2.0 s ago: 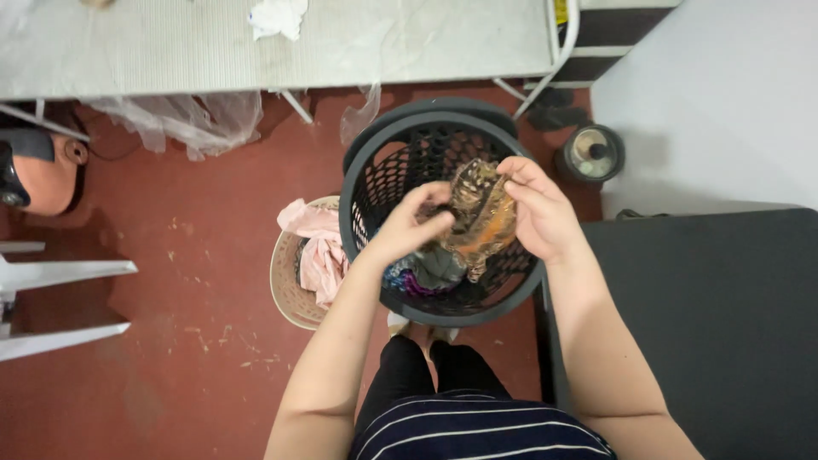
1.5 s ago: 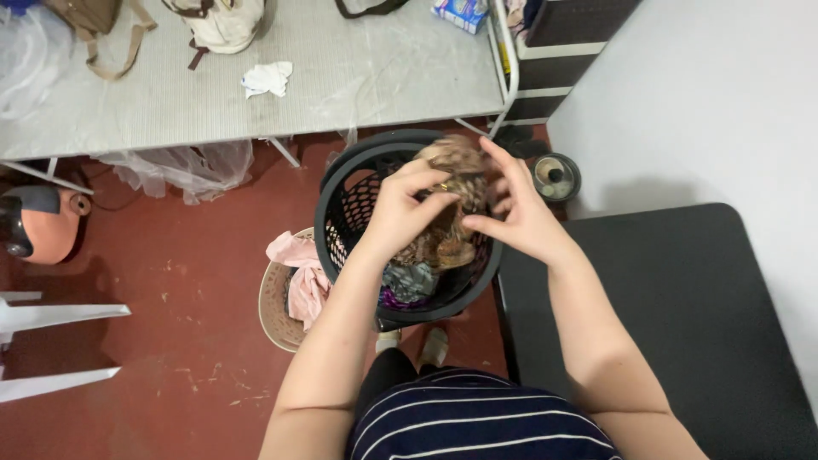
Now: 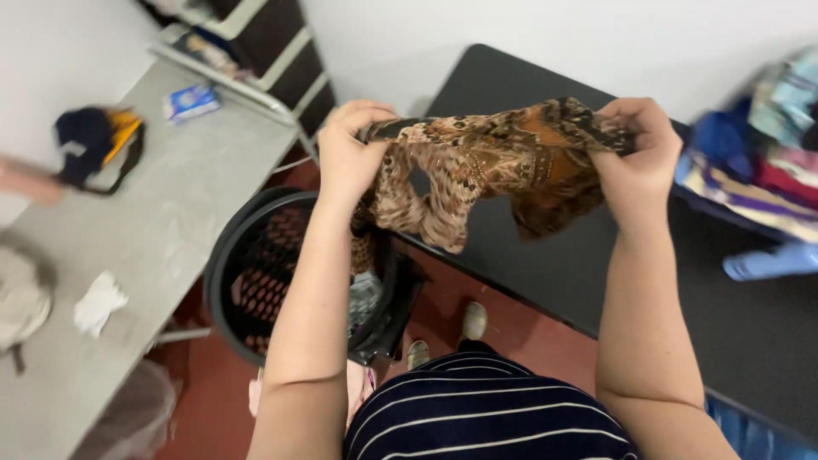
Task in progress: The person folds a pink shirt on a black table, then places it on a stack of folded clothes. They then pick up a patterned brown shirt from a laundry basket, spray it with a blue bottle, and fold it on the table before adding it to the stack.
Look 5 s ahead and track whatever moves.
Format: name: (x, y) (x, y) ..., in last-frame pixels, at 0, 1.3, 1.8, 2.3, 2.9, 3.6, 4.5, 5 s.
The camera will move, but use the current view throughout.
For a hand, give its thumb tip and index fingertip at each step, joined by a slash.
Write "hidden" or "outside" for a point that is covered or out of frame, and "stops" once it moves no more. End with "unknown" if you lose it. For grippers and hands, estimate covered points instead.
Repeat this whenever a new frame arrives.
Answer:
brown patterned shirt: (479, 166) (657, 214) (638, 224) (655, 128) (585, 226) (608, 231) (619, 208) (619, 247)
blue spray bottle: (782, 261) (782, 261) (782, 261) (782, 261) (782, 261) (782, 261) (782, 261) outside
left hand: (393, 131)/(398, 124) (596, 148)/(613, 133) (543, 144)/(539, 144) (567, 100)/(579, 108) (499, 223)/(507, 209) (557, 212)/(525, 213) (610, 172)/(615, 131) (658, 216)/(662, 197)
right hand: (588, 135)/(599, 118) (778, 262)/(797, 238) (784, 267)/(788, 246) outside (627, 287)/(639, 275) (568, 260)/(565, 242) (703, 282)/(735, 269) (763, 283)/outside

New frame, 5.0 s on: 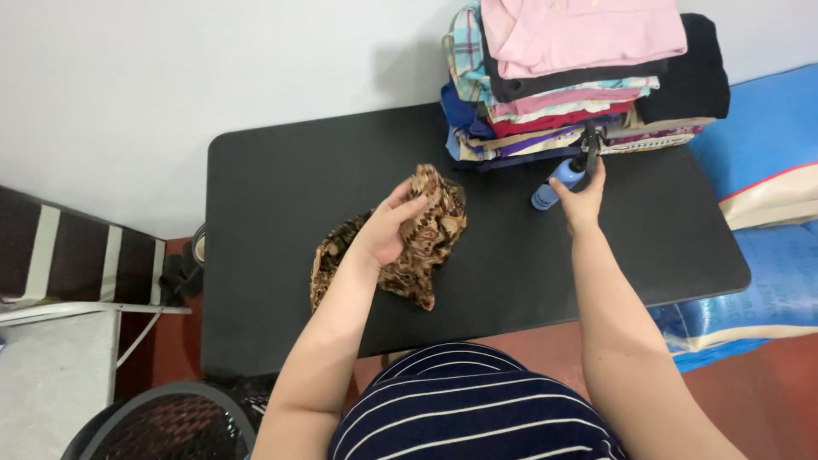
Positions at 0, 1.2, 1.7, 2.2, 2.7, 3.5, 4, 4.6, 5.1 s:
brown patterned shirt: (415, 240) (392, 239) (390, 236) (387, 234) (385, 243) (403, 218) (419, 207) (414, 204) (422, 201)
blue spray bottle: (564, 178) (480, 268) (475, 274) (476, 275) (470, 272) (446, 251) (489, 242) (451, 262) (487, 236)
left hand: (422, 200)/(421, 179) (317, 211)/(341, 214) (354, 188)/(346, 203) (351, 199)/(372, 200) (366, 165)/(356, 185) (407, 188)/(386, 196) (364, 185)/(366, 187) (410, 191)/(405, 201) (428, 224)/(415, 179)
right hand: (550, 182)/(599, 158) (464, 245)/(454, 225) (463, 247)/(451, 221) (465, 246)/(455, 223) (459, 243)/(449, 216) (446, 211)/(456, 197) (469, 204)/(467, 157) (427, 249)/(414, 216) (523, 201)/(496, 160)

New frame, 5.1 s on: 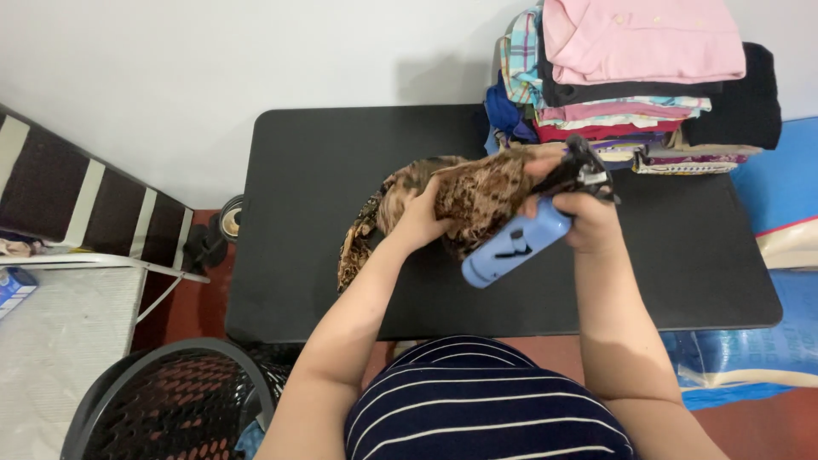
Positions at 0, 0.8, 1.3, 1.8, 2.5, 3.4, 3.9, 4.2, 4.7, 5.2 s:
brown patterned shirt: (454, 198) (428, 234) (419, 200) (427, 245) (432, 241) (383, 236) (389, 222) (389, 221) (378, 207) (381, 206)
blue spray bottle: (530, 233) (512, 261) (523, 260) (536, 216) (530, 172) stops
left hand: (454, 222)/(445, 177) (434, 172)/(440, 160) (386, 125)/(382, 100) (419, 210)/(411, 189) (413, 223)/(398, 190) (296, 250)/(294, 214) (306, 262)/(275, 246) (336, 290)/(320, 288) (306, 200)/(299, 198) (293, 195)/(297, 166)
right hand: (561, 206)/(537, 163) (487, 243)/(479, 217) (497, 237)/(502, 208) (536, 207)/(556, 182) (538, 168)/(596, 147) (490, 202)/(489, 181) (430, 262)/(427, 256) (438, 302)/(435, 298) (373, 281)/(381, 229) (379, 235)/(389, 218)

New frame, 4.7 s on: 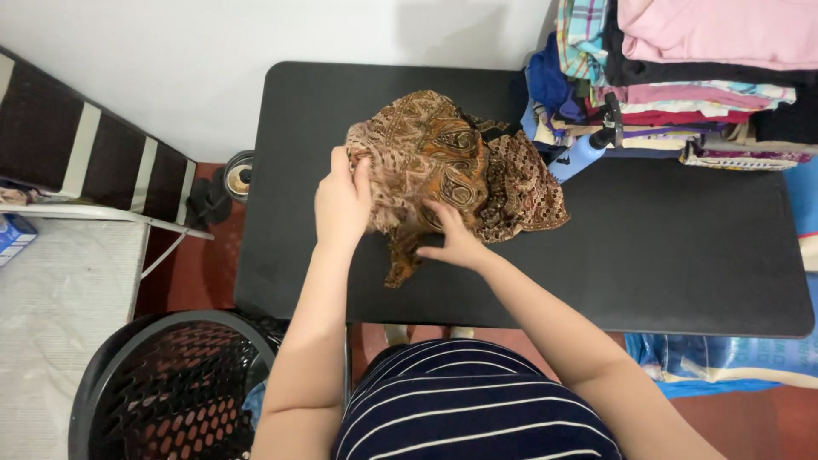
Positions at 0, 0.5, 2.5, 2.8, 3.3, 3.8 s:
brown patterned shirt: (441, 172) (437, 172) (452, 26) (447, 84) (423, 181) (416, 191)
left hand: (366, 160)/(356, 158) (363, 152)/(366, 121) outside (280, 145)/(271, 123) (343, 247)/(322, 229) (382, 241)/(381, 222)
right hand: (414, 252)/(424, 198) (423, 203)/(432, 186) (732, 56)/(728, 30) (632, 166)/(628, 150) (583, 245)/(563, 225) (526, 240)/(512, 227)

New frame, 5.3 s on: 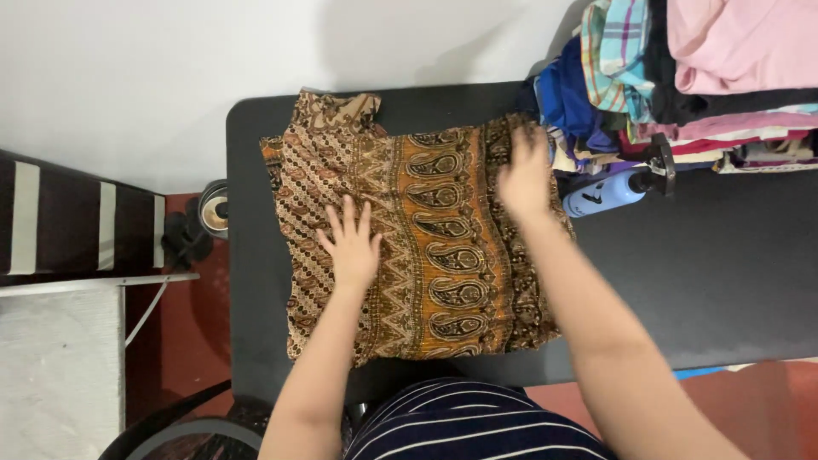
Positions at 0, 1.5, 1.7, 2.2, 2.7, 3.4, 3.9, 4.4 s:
brown patterned shirt: (415, 236) (434, 218) (437, 217) (443, 219) (447, 219) (445, 220) (447, 220) (440, 216)
left hand: (377, 232)/(368, 203) (410, 266)/(411, 252) (431, 286)/(414, 251) (415, 278)/(415, 248) (420, 280)/(417, 250) (417, 280)/(414, 251) (346, 291)/(323, 274) (342, 330)/(318, 326)
right hand: (506, 167)/(518, 127) (520, 244)/(522, 235) (523, 235)/(526, 230) (447, 286)/(447, 250) (549, 243)/(569, 219) (550, 263)/(558, 233) (524, 327)/(516, 301) (553, 298)/(529, 275)

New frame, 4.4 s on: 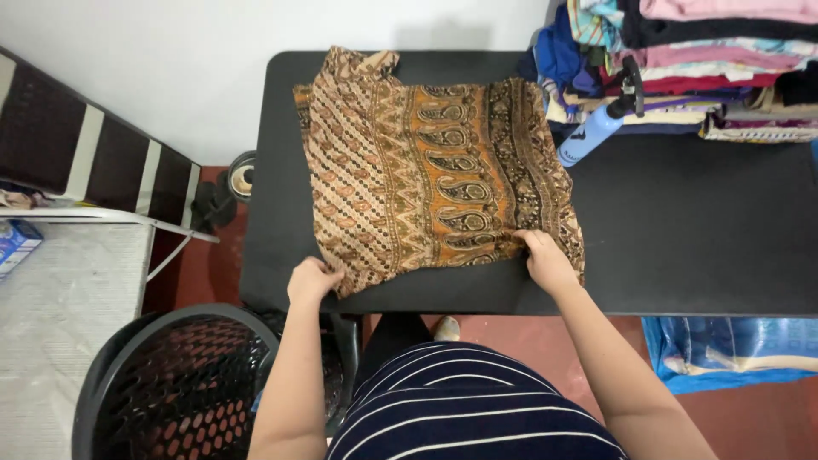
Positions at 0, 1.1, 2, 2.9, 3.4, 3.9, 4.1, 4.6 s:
brown patterned shirt: (437, 176) (432, 175) (432, 159) (426, 155) (427, 159) (435, 163) stops
left hand: (344, 276)/(324, 273) (311, 223)/(321, 210) (330, 213)/(323, 212) (315, 191)/(316, 191) (322, 189)/(324, 187) (354, 207)/(325, 204) (344, 212)/(328, 204) (331, 191)/(323, 193)
right hand: (537, 256)/(515, 232) (558, 231)/(555, 225) (441, 245)/(433, 239) (382, 199)/(394, 195) (393, 194)/(393, 192) (393, 207)/(390, 206) (400, 208)/(398, 204) (396, 240)/(408, 239)

